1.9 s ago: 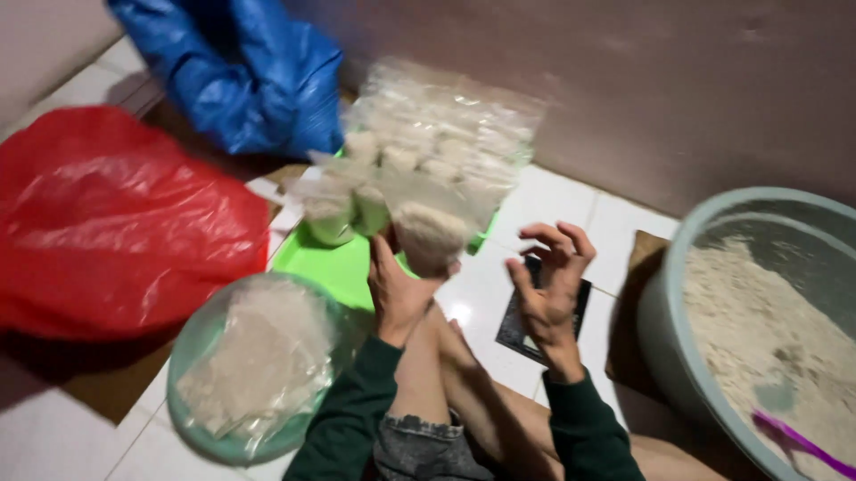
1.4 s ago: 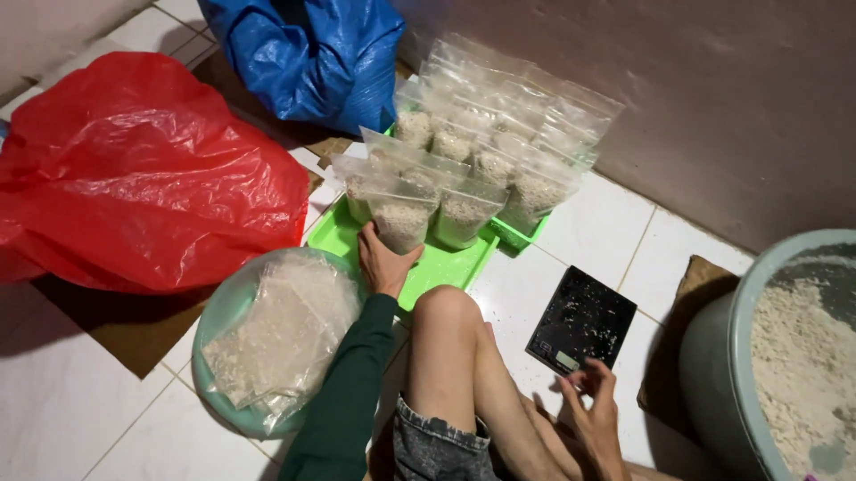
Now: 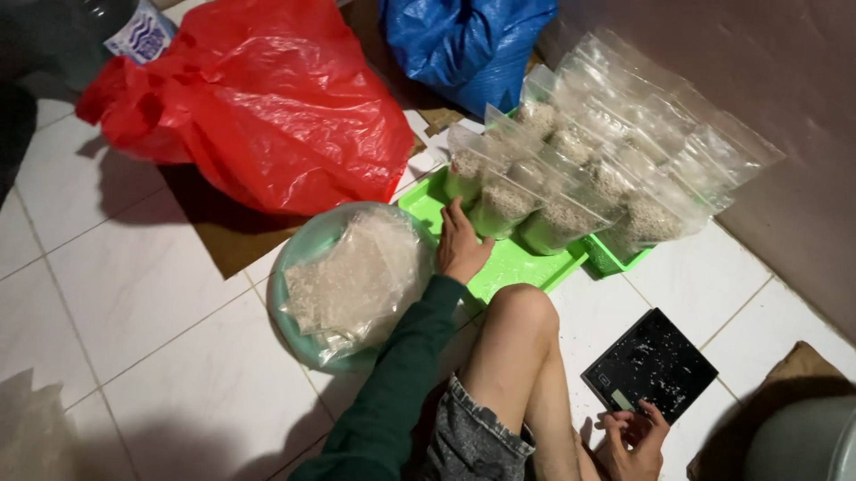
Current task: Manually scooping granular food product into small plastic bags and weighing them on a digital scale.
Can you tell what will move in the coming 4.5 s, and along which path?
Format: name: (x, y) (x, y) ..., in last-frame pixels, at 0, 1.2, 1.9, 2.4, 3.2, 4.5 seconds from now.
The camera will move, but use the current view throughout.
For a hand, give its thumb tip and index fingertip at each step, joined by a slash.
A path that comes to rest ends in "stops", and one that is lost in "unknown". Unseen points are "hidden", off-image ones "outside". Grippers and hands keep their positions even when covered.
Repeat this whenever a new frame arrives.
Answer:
open clear plastic bag: hidden (442, 209) (744, 375) (778, 428) (750, 443) (767, 477)
left hand: (485, 237)/(458, 198) (521, 254)/(513, 164) (748, 426)/(769, 333) (763, 461)/(808, 387) (709, 371)/(720, 386) (720, 408)/(724, 418)
right hand: (608, 421)/(642, 406) (599, 430)/(635, 407) (660, 437)/(688, 436) (698, 440)/(823, 412) (712, 427)/(848, 431) (741, 441)/outside

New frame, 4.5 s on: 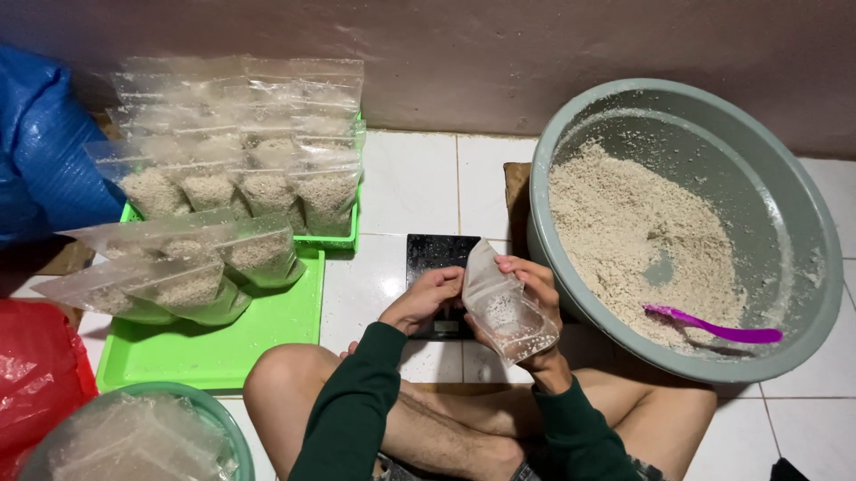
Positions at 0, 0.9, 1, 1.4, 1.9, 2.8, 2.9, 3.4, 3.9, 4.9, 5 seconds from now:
open clear plastic bag: (506, 307) (492, 274) (486, 277) (467, 278) (469, 294) (679, 253) (670, 252) (654, 244) (658, 247) (646, 245) (644, 245)
purple plastic scoop: (710, 327) (710, 327) (710, 327) (710, 327) (710, 327) (710, 327) (694, 322) (730, 274) (691, 272) (767, 248) (763, 244)
left hand: (465, 278)/(475, 280) (476, 317)/(459, 227) (472, 329)/(462, 223) (480, 314)/(478, 240) (486, 334)/(484, 251) (697, 297)/(698, 197) (686, 298)/(683, 203) (676, 286)/(654, 191) (675, 289)/(664, 196) (641, 288)/(638, 196) (640, 288)/(636, 195)
right hand: (465, 314)/(516, 274) (465, 293)/(515, 231) (461, 298)/(512, 232) (460, 325)/(501, 244) (450, 335)/(474, 268) (667, 300)/(686, 263) (681, 326)/(700, 318) (742, 288)/(742, 289) (698, 274)/(710, 287) (795, 267)/(783, 300) (794, 259)/(771, 296)

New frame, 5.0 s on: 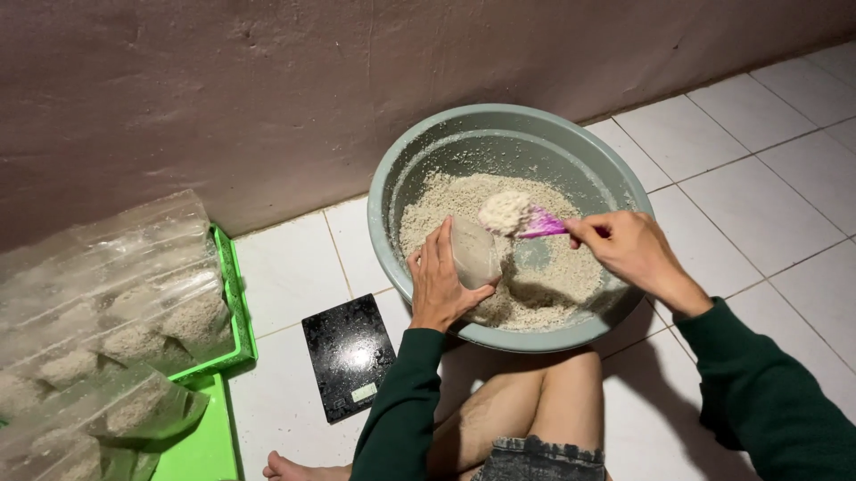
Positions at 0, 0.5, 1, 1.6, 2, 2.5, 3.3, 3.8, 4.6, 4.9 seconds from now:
purple plastic scoop: (540, 223) (525, 230) (518, 225) (512, 233) (526, 219) (572, 256) (563, 278) (569, 222) (531, 222) (526, 222)
right hand: (576, 222)/(579, 256) (548, 239)/(555, 248) (541, 243)/(555, 243) (538, 246)/(550, 242) (559, 236)/(566, 236) (590, 249)/(595, 255) (578, 274)/(591, 287) (599, 230)/(597, 245) (552, 240)/(555, 236) (549, 241)/(554, 236)

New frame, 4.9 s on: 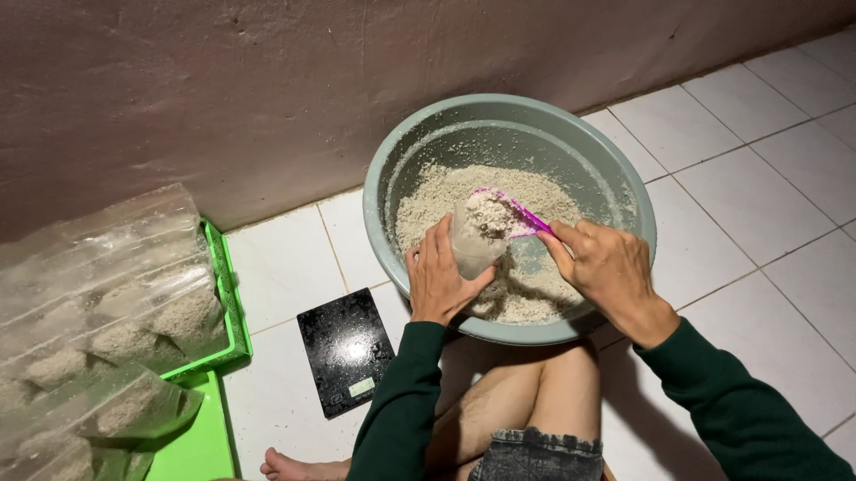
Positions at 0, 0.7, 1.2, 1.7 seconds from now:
purple plastic scoop: (524, 216) (517, 221) (513, 224) (510, 229)

